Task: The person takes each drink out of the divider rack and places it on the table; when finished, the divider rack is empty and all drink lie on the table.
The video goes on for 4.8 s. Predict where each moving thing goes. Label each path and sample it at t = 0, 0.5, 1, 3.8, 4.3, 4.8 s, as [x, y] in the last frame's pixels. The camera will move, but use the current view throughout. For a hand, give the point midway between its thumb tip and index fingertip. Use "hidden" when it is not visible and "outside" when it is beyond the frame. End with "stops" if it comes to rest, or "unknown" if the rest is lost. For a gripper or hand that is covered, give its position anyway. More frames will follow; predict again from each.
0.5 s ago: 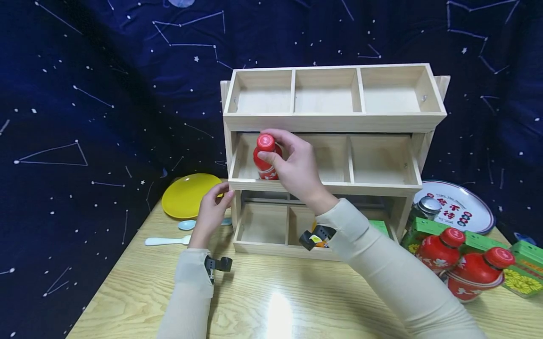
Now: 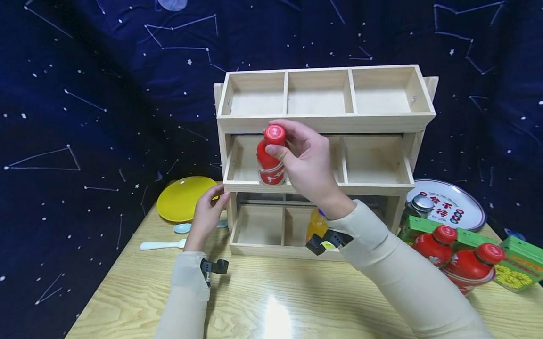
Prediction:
red drink bottle: [271, 156] [299, 194] [337, 227] hidden [519, 285] [519, 285]
right hand: [273, 137] [304, 166] [345, 200] unknown

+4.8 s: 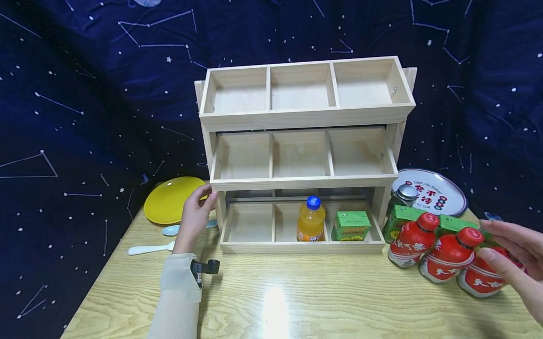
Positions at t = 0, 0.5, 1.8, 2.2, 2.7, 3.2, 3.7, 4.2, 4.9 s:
green juice carton: [351, 227] [351, 227] [349, 226] [352, 222] [333, 251] [299, 268] [282, 279] stops
right hand: [490, 231] [398, 226] [352, 220] [357, 214] [337, 239] [300, 258] [283, 271] [285, 265] [323, 204]

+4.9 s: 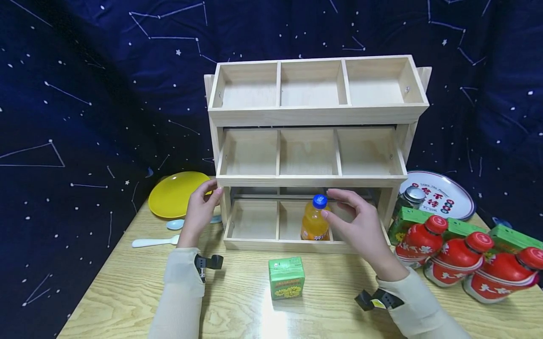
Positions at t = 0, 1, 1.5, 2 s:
orange drink bottle with blue cap: [316, 219] [317, 217] [332, 237] [344, 265]
right hand: [330, 203] [325, 198] [343, 212] [353, 241]

